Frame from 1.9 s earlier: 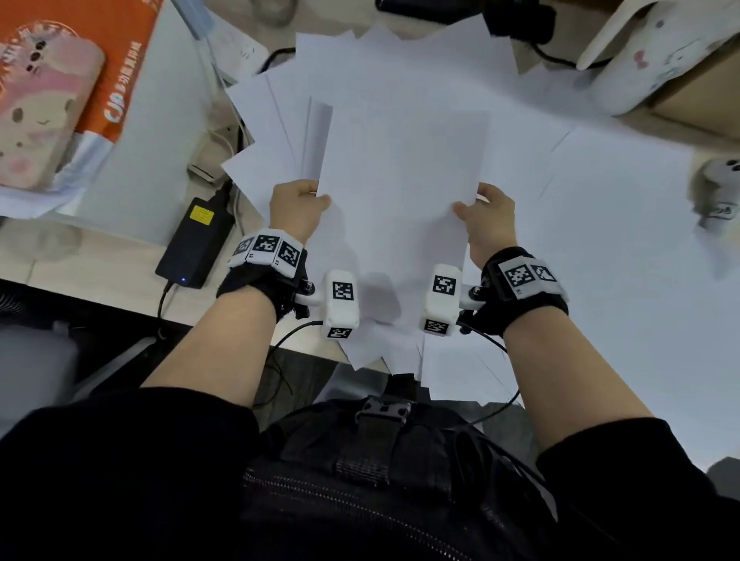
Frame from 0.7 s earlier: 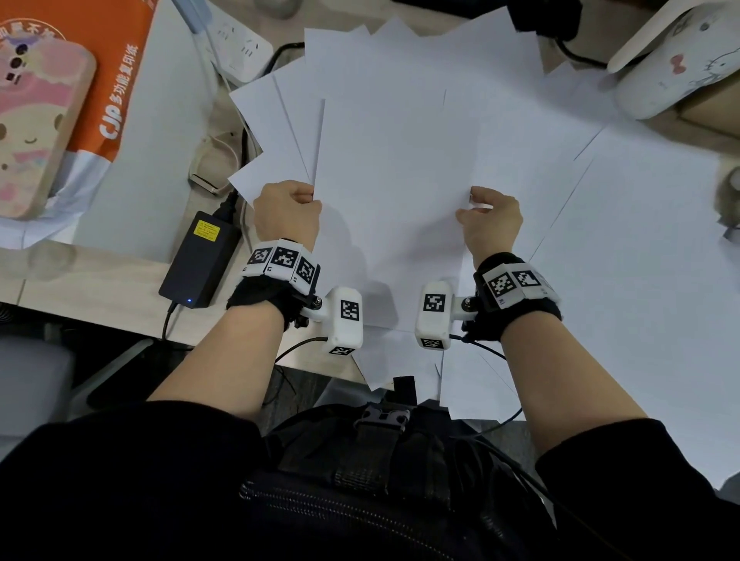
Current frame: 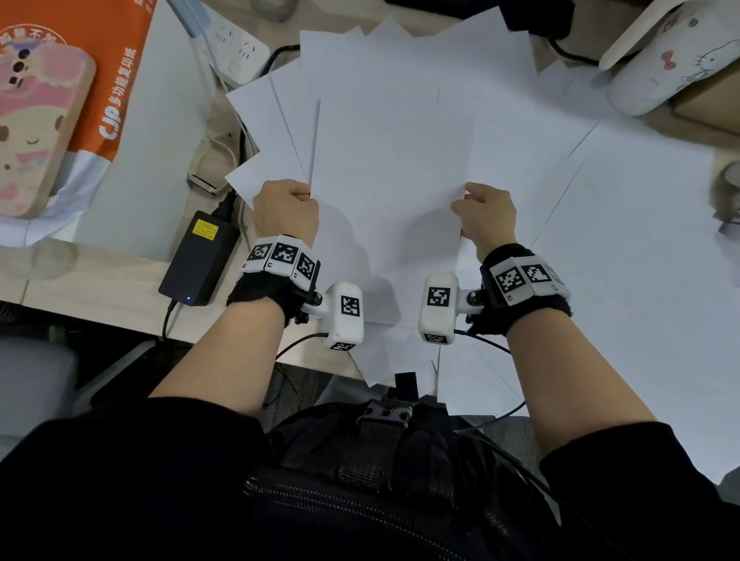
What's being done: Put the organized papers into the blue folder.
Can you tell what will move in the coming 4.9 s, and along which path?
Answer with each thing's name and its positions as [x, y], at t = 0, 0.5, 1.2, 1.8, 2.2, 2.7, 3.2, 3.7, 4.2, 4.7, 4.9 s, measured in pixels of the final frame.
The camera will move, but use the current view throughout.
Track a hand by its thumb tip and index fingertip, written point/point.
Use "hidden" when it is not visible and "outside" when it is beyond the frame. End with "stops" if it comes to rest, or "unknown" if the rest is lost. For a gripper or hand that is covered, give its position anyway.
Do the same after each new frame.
gathered bunch of white paper sheets: hidden hidden hidden hidden [605, 283] [611, 279] [605, 266] [605, 291] [583, 277] [603, 252] [623, 248]
left hand: [303, 199]/[308, 185] [304, 207]/[307, 191] [474, 226]/[476, 211] [604, 296]/[573, 267] [569, 272]/[533, 235] [574, 268]/[547, 235] [528, 256]/[529, 244] [519, 259]/[528, 257] [495, 242]/[518, 247] [486, 222]/[483, 201] [506, 211]/[514, 189]
right hand: [454, 212]/[448, 199] [440, 215]/[452, 195] [560, 255]/[556, 238] [693, 357]/[712, 349] [682, 333]/outside [680, 327]/[733, 327] [699, 331]/outside [652, 362]/[653, 365] [657, 341]/[669, 358] [701, 317]/[717, 335] [724, 314]/[708, 314]

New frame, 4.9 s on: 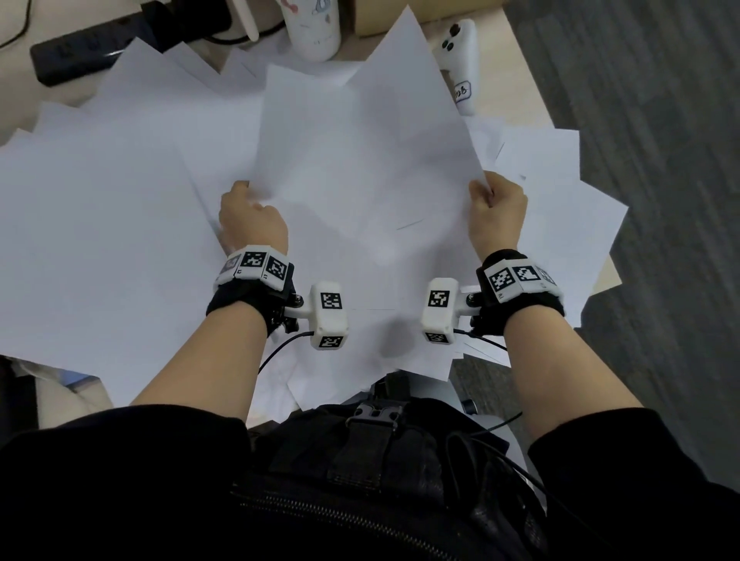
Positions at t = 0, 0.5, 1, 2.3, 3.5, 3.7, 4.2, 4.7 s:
gathered bunch of white paper sheets: [364, 185] [402, 173] [375, 173] [321, 181] [409, 238] [405, 261] [408, 265] [411, 258]
left hand: [248, 214]/[251, 188] [326, 148]/[317, 145] [309, 152]/[297, 141] [264, 201]/[265, 197] [329, 213]/[342, 215] [331, 223]/[348, 218] [359, 232]/[361, 207] [367, 227]/[364, 218]
right hand: [478, 188]/[465, 197] [490, 207]/[496, 220] [482, 202]/[486, 197] [485, 226]/[477, 217] [497, 282]/[494, 281] [477, 287]/[475, 297] [475, 290]/[478, 301] [474, 284]/[476, 292]

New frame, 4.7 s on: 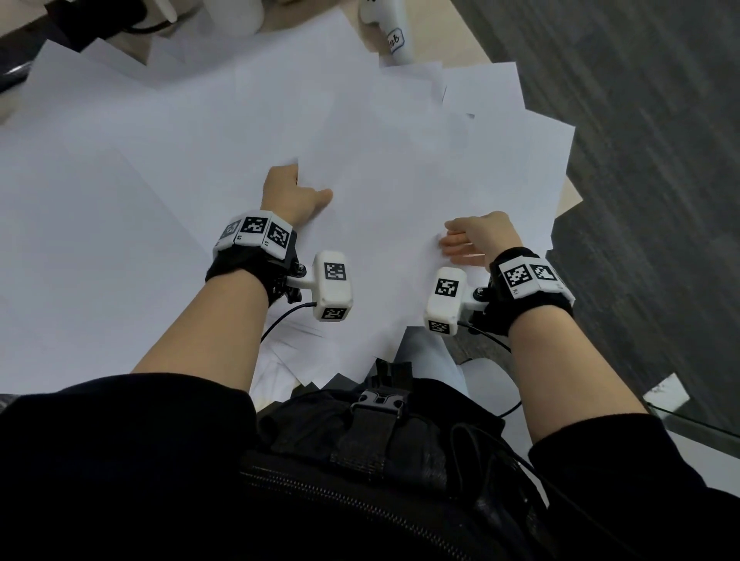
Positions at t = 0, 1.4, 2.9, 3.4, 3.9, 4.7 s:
gathered bunch of white paper sheets: [379, 214] [344, 86] [348, 115] [305, 153] [305, 180] [311, 171]
left hand: [329, 190]/[325, 183] [263, 40]/[236, 4] [303, 128]/[284, 109] [249, 164]/[243, 163] [253, 187]/[245, 188] [251, 188]/[242, 189]
right hand: [445, 227]/[448, 235] [417, 108]/[422, 83] [393, 136]/[391, 108] [425, 184]/[453, 171] [414, 173]/[445, 153] [363, 177]/[386, 167]

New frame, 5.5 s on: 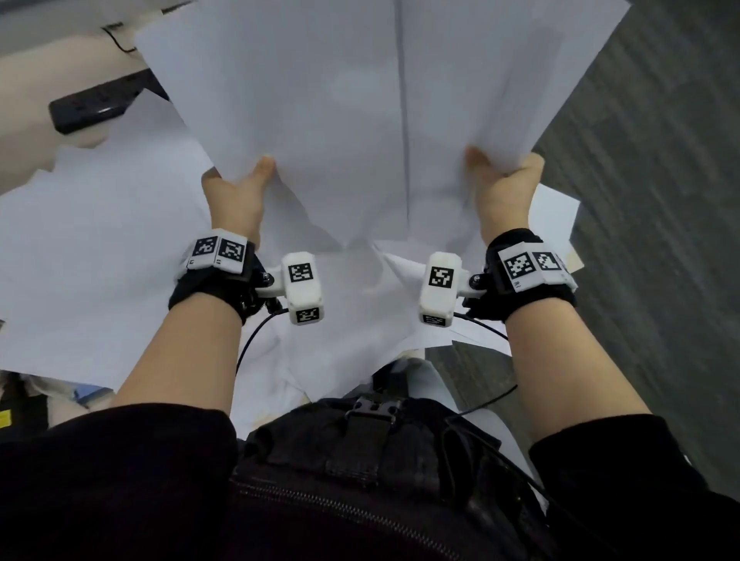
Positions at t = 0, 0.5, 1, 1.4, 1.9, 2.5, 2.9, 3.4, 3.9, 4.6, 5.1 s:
gathered bunch of white paper sheets: [370, 121] [394, 80] [398, 103] [397, 74] [395, 146] [382, 161] [375, 148] [374, 149] [316, 139] [332, 229] [346, 229]
left hand: [274, 157]/[253, 158] [308, 80]/[285, 64] [327, 99]/[323, 77] [309, 74]/[231, 16] [338, 166]/[329, 143] [333, 162]/[325, 135] [333, 158]/[319, 116] [333, 154]/[315, 107] [279, 146]/[249, 140] [294, 222]/[281, 217] [290, 224]/[279, 221]
right hand: [467, 154]/[494, 161] [457, 148]/[462, 140] [472, 116]/[452, 120] [438, 128]/[452, 107] [430, 178]/[442, 150] [420, 177]/[431, 151] [421, 172]/[432, 145] [418, 172]/[430, 141] [416, 192]/[421, 170] [439, 237]/[477, 229] [420, 224]/[429, 217]

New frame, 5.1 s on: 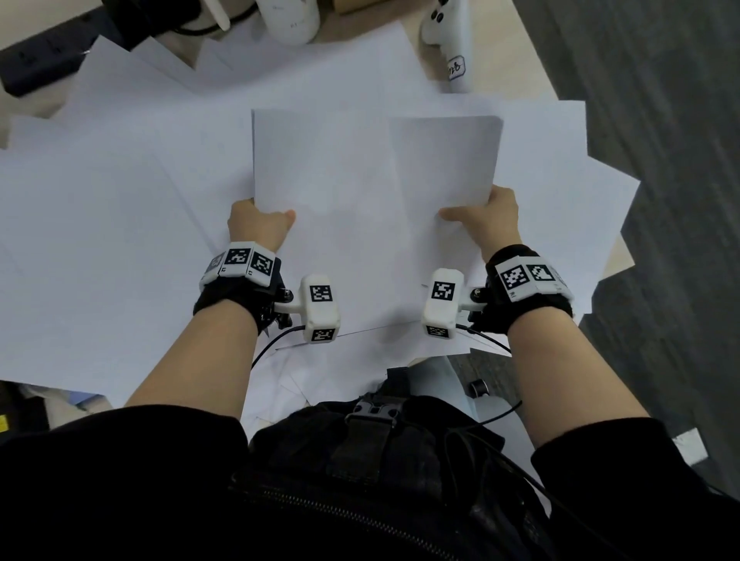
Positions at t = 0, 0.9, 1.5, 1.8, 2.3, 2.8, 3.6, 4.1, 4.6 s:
gathered bunch of white paper sheets: [353, 217] [331, 214] [324, 224] [326, 220] [328, 225] [325, 195] [414, 106] [427, 116] [399, 97]
left hand: [287, 211]/[274, 205] [272, 215]/[259, 208] [268, 224]/[256, 218] [269, 225]/[255, 219] [262, 226]/[241, 226] [262, 209]/[253, 206] [290, 65]/[302, 59] [356, 77]/[364, 70] [290, 77]/[280, 76]
right hand: [441, 213]/[452, 202] [426, 233]/[435, 226] [408, 195]/[424, 189] [414, 192]/[430, 190] [444, 172]/[463, 179] [529, 82]/[547, 132] [542, 90]/[554, 118] [491, 128]/[576, 148] [485, 209]/[494, 211]

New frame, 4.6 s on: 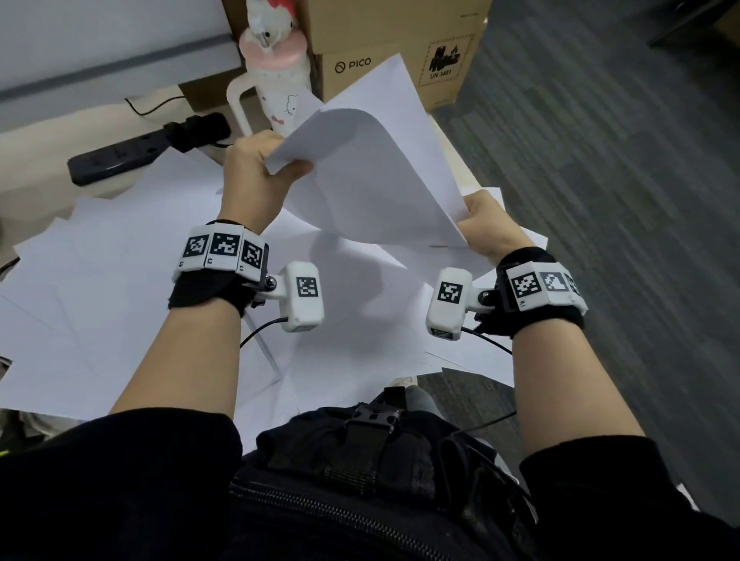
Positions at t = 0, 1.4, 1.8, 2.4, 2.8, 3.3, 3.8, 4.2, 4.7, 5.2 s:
gathered bunch of white paper sheets: [372, 174] [324, 206] [310, 188] [293, 167] [327, 190] [363, 172] [342, 161] [340, 157] [363, 167] [363, 187]
left hand: [307, 163]/[300, 164] [292, 215]/[287, 212] [270, 205]/[268, 196] [265, 194]/[263, 184] [284, 202]/[291, 194] [325, 181]/[325, 177] [293, 172]/[291, 167] [285, 173]/[283, 168] [299, 190]/[271, 160] [322, 202]/[313, 180]
right hand: [433, 240]/[438, 240] [383, 235]/[377, 226] [388, 200]/[382, 211] [422, 287]/[427, 287] [411, 260]/[418, 256] [447, 211]/[440, 205] [416, 223]/[407, 209] [426, 225]/[405, 221] [410, 219]/[416, 196] [406, 215]/[417, 186]

